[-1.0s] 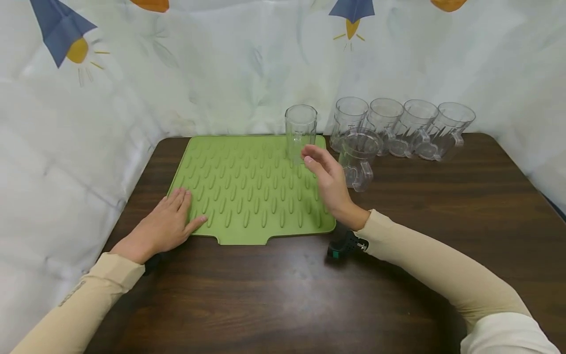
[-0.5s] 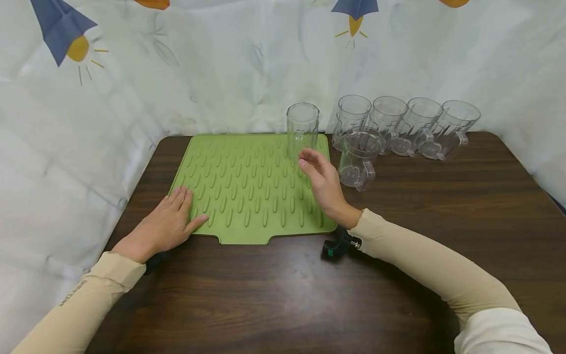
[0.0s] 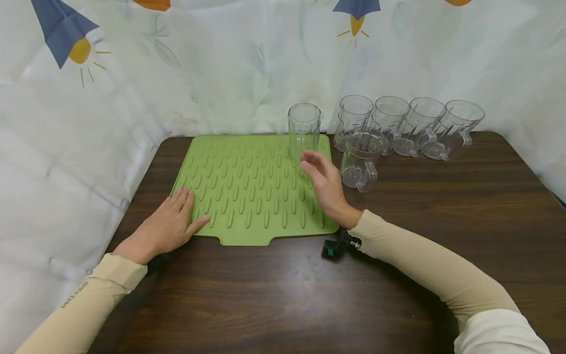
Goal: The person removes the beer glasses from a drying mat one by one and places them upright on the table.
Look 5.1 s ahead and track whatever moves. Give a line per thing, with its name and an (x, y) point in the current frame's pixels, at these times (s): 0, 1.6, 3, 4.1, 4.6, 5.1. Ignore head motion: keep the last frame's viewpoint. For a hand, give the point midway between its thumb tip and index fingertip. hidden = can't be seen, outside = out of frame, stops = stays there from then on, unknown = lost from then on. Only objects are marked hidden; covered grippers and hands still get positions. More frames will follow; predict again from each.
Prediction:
clear beer glass with handle: (304, 133) (304, 132) (303, 134) (312, 127) (306, 118) (311, 116)
right hand: (295, 157) (289, 149) (296, 150) (307, 148) (307, 144) (316, 141)

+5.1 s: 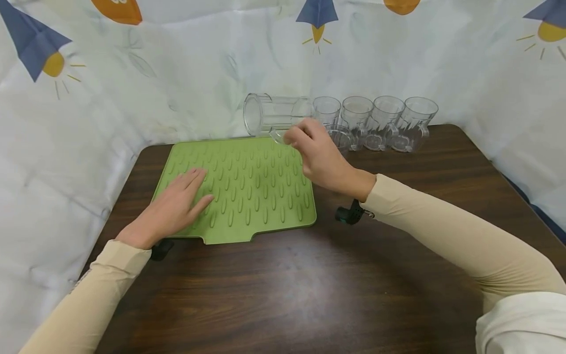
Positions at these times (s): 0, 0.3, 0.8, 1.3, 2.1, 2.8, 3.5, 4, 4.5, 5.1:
clear beer glass with handle: (278, 116) (277, 123) (279, 139) (281, 157) (281, 163) (280, 162) (281, 162) (284, 161) (288, 159) (288, 159)
left hand: (198, 184) (205, 179) (217, 169) (231, 170) (250, 178) (249, 175) (248, 176) (250, 175) (253, 172) (254, 172)
right hand: (285, 139) (290, 153) (287, 168) (284, 186) (282, 197) (281, 195) (295, 185) (323, 166) (322, 174) (311, 176)

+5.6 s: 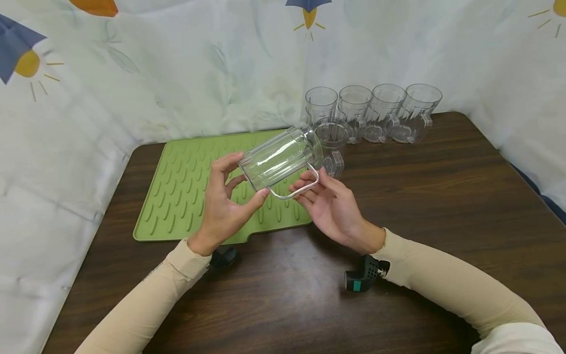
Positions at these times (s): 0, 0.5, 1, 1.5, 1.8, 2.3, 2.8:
clear beer glass with handle: (280, 158) (281, 156) (282, 160) (282, 159) (282, 158) (288, 152) (310, 133)
left hand: (244, 173) (246, 171) (246, 174) (245, 173) (243, 172) (227, 173) (205, 174)
right hand: (304, 171) (307, 171) (307, 179) (306, 180) (308, 179) (316, 172) (338, 156)

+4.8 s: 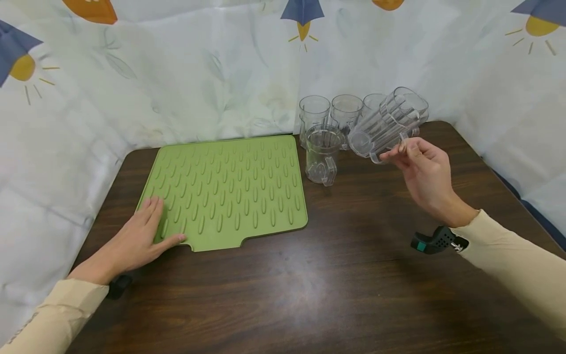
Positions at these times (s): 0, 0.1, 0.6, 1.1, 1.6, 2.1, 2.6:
clear beer glass with handle: (386, 125) (384, 128) (369, 146) (359, 154) (356, 155) stops
right hand: (397, 147) (396, 150) (378, 162) (364, 169) (358, 169) stops

